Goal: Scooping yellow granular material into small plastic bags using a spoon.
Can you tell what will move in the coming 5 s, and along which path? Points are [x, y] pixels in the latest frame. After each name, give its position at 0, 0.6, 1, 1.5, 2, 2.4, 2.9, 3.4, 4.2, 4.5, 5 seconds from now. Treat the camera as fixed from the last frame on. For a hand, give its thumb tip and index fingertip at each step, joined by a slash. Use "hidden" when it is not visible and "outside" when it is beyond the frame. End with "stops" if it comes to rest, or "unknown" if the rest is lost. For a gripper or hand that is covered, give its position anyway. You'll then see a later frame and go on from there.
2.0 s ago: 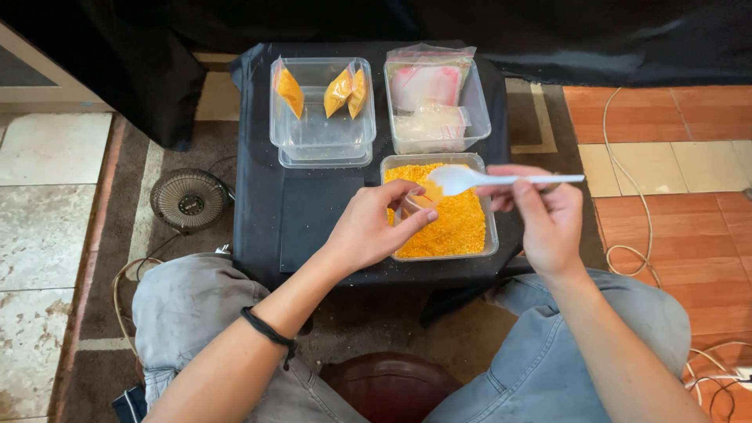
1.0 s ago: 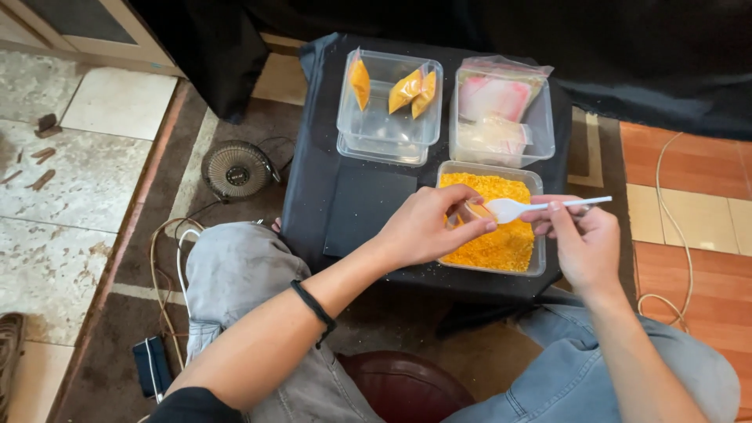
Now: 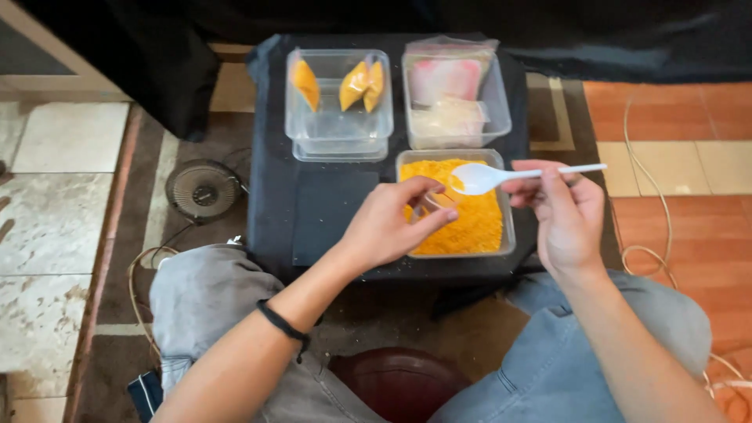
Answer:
white plastic spoon: [515, 175] [514, 171] [490, 182] [499, 181] [492, 181] [501, 176] [514, 172] [486, 185] [516, 169] [487, 179] [502, 175]
right hand: [551, 167]/[524, 162] [538, 168]/[513, 163] [511, 176]/[491, 174] [526, 179]/[500, 172] [515, 178]/[493, 172] [526, 173]/[501, 169] [543, 169]/[514, 162] [504, 183]/[484, 178] [542, 165]/[514, 161] [504, 179]/[486, 171] [525, 172]/[503, 165]

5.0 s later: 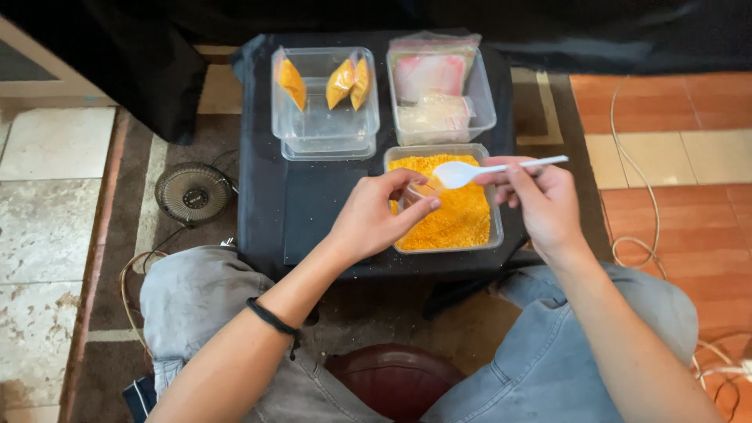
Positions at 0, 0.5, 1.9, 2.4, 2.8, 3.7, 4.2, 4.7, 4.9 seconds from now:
right hand: [511, 166]/[489, 160] [524, 159]/[499, 153] [520, 160]/[498, 155] [499, 169]/[478, 165] [517, 165]/[493, 159] [503, 166]/[481, 164] [528, 157]/[498, 155] [512, 164]/[491, 166] [511, 162]/[489, 166]

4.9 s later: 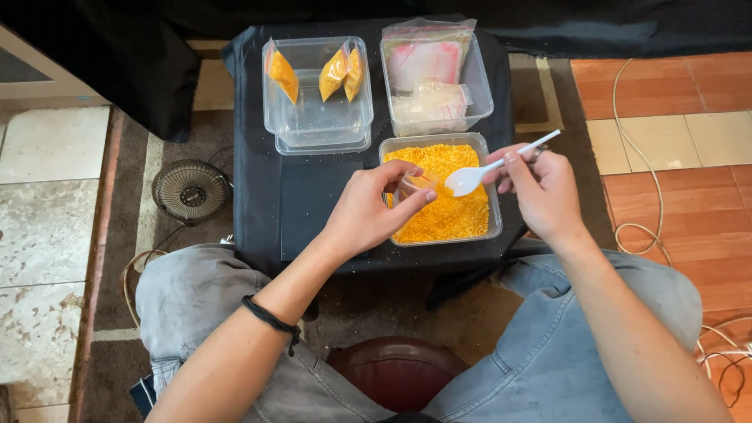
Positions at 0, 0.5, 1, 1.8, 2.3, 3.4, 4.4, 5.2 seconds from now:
white plastic spoon: [492, 166] [490, 163] [495, 158] [498, 152] [498, 155] [496, 153] [492, 150] [472, 171]
right hand: [509, 155]/[486, 158] [519, 158]/[488, 156] [519, 148]/[494, 149] [527, 147]/[497, 144] [521, 151]/[497, 145] [523, 152]/[497, 143] [520, 146]/[493, 142] [492, 168]/[472, 162]

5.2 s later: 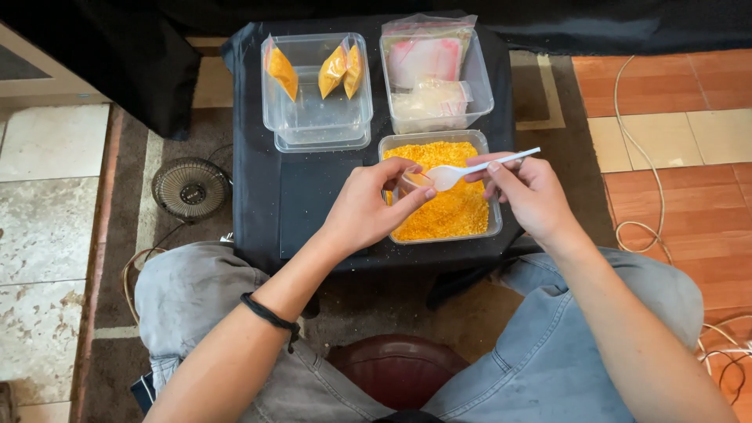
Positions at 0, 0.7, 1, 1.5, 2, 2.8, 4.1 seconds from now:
white plastic spoon: [474, 169] [495, 157] [484, 159] [483, 159] [496, 151] [492, 157] [495, 150]
right hand: [493, 166]/[473, 160] [526, 153]/[498, 143] [507, 156]/[485, 150] [509, 155]/[486, 149] [526, 149]/[498, 140] [520, 151]/[494, 147] [523, 147]/[494, 140]

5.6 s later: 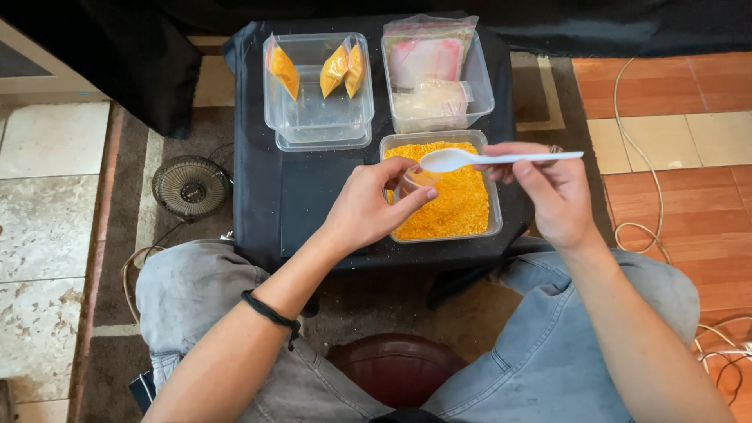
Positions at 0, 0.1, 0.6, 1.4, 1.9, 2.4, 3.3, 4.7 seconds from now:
white plastic spoon: [488, 159] [494, 157] [466, 172] [488, 158] [466, 173] [499, 148] [473, 168] [473, 169]
right hand: [517, 157]/[490, 147] [522, 157]/[493, 148] [483, 174]/[462, 165] [518, 157]/[490, 147] [481, 175]/[461, 168] [528, 148]/[500, 140] [492, 169]/[471, 163] [490, 168]/[470, 163]

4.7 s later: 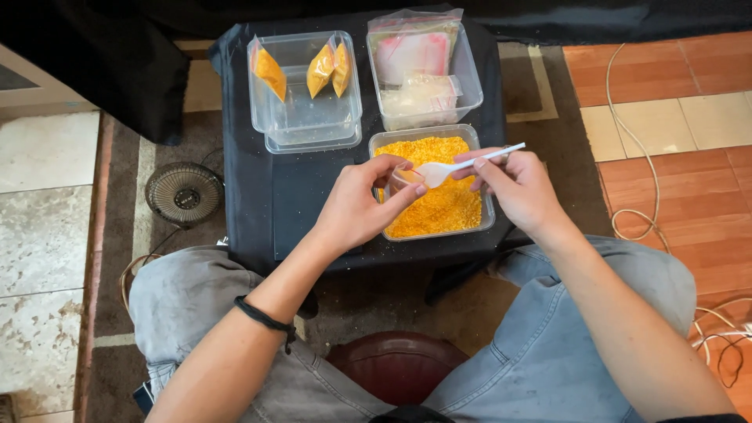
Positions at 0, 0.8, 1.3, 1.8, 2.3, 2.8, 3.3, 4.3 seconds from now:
white plastic spoon: [463, 165] [491, 140] [461, 165] [486, 144] [476, 153] [461, 166] [474, 155] [482, 144]
right hand: [480, 164]/[460, 159] [515, 141]/[487, 131] [477, 166]/[457, 160] [513, 142]/[485, 134] [502, 149]/[479, 143] [479, 165]/[458, 159] [505, 151]/[477, 143] [509, 141]/[482, 135]

